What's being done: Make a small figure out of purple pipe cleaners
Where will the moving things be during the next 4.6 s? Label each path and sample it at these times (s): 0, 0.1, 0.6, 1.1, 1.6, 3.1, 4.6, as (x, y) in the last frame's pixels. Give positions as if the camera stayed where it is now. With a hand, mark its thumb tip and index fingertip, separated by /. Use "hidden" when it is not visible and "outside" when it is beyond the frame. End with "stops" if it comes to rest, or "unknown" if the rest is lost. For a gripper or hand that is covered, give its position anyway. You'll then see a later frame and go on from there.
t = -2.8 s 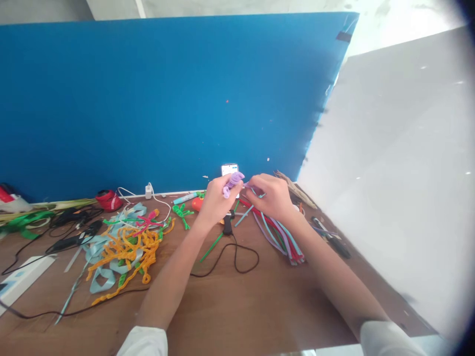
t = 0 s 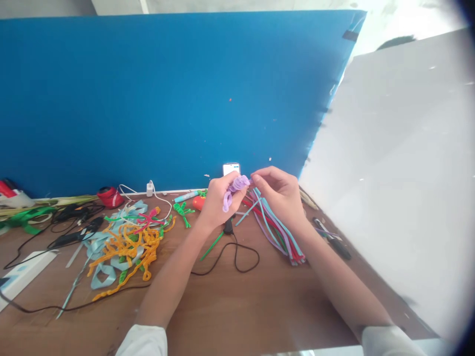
left hand: (248, 185)/(240, 194) (249, 185)/(241, 194) (248, 180)/(240, 191) (251, 182)/(245, 196) (251, 179)/(243, 197) (243, 193)/(245, 196) (250, 186)/(250, 189)
right hand: (254, 178)/(252, 180) (255, 179)/(255, 176) (256, 182)/(251, 172) (255, 178)/(252, 172) (258, 182)/(246, 181) (257, 186)/(254, 190) (250, 184)/(247, 190)

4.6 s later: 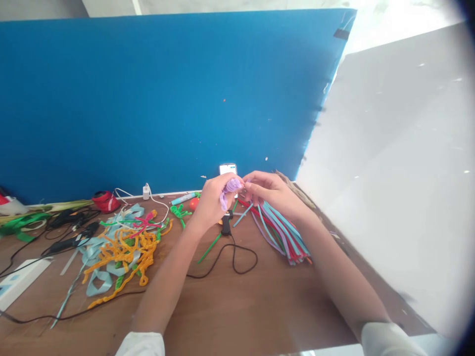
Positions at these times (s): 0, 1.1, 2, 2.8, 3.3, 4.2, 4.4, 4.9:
right hand: (243, 185)/(242, 191) (245, 188)/(246, 195) (247, 188)/(249, 194) (247, 183)/(254, 190) (244, 185)/(249, 196) (244, 181)/(250, 192) (241, 185)/(252, 194) (241, 182)/(242, 194)

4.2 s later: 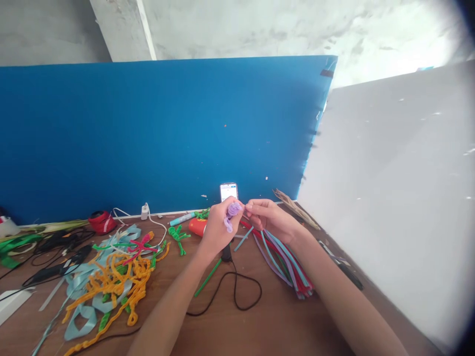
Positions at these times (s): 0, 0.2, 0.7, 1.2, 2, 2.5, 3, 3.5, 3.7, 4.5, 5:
purple pipe cleaner figure: (232, 211) (233, 213) (226, 206) (232, 211) (235, 213) (221, 205) (232, 217) (224, 209) (229, 214) (232, 213) (235, 215)
left hand: (245, 208)/(242, 216) (242, 210)/(236, 220) (239, 204)/(234, 215) (240, 208)/(236, 217) (238, 211)/(239, 213) (242, 205)/(231, 216) (238, 212)/(237, 215) (239, 203)/(234, 211) (236, 209)/(237, 210) (240, 211)/(239, 214) (242, 214)/(237, 220)

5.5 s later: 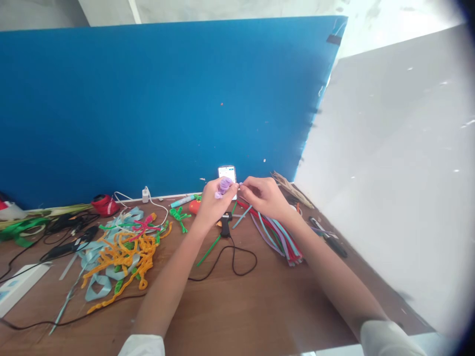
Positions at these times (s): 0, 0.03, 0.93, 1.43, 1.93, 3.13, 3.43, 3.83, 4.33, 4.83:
purple pipe cleaner figure: (224, 187) (225, 187) (223, 186) (228, 181) (229, 171) (240, 180) stops
left hand: (237, 183)/(234, 193) (238, 184)/(234, 193) (239, 188)/(230, 196) (237, 189)/(233, 184) (229, 175)/(235, 186) (243, 188)/(245, 186) (246, 186)/(248, 191) (236, 182)/(232, 194) (233, 186)/(223, 158) (233, 186)/(232, 185)
right hand: (242, 188)/(246, 197) (242, 187)/(246, 197) (244, 192)/(244, 200) (250, 182)/(252, 190) (252, 176)/(255, 186) (243, 180)/(246, 188) (244, 183)/(245, 188) (245, 182)/(244, 184) (242, 185)/(248, 190) (242, 181)/(245, 187)

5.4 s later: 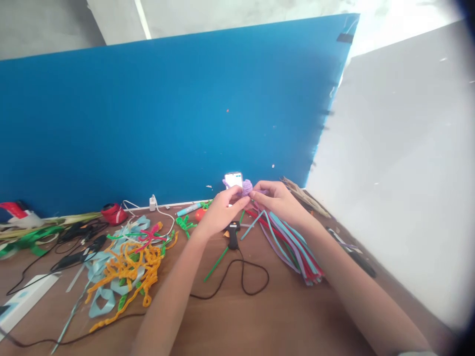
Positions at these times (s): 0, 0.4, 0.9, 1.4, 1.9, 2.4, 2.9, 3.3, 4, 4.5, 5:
left hand: (252, 198)/(254, 196) (249, 191)/(247, 204) (247, 191)/(245, 202) (247, 191)/(242, 210) (246, 191)/(246, 199) (252, 196)/(246, 206) (248, 197)/(248, 193) (243, 195)/(244, 200) stops
right hand: (249, 193)/(253, 201) (250, 199)/(251, 206) (258, 185)/(260, 207) (249, 202)/(250, 211) (254, 189)/(252, 209) (256, 203)/(255, 209) (254, 192)/(259, 214) (252, 203)/(249, 210) (248, 195)/(250, 211) (248, 203)/(252, 214) (250, 199)/(249, 203)

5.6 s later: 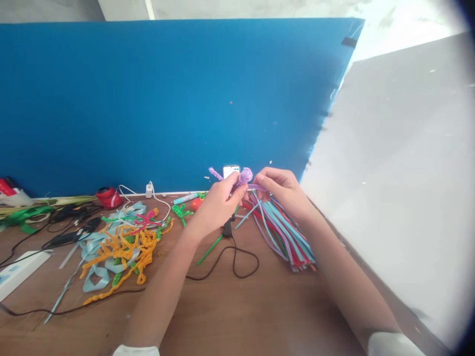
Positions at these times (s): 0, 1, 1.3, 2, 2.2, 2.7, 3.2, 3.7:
left hand: (248, 185)/(245, 194) (250, 189)/(245, 197) (248, 185)/(247, 190) (255, 188)/(250, 188) (259, 188)/(253, 187) (254, 196)/(251, 196) (250, 195)/(248, 195) (251, 183)/(249, 187)
right hand: (255, 176)/(256, 189) (257, 180)/(260, 191) (250, 189)/(250, 190) (254, 185)/(257, 190) (256, 185)/(258, 190) (256, 192)/(256, 196) (250, 186)/(250, 190) (251, 188)/(248, 193)

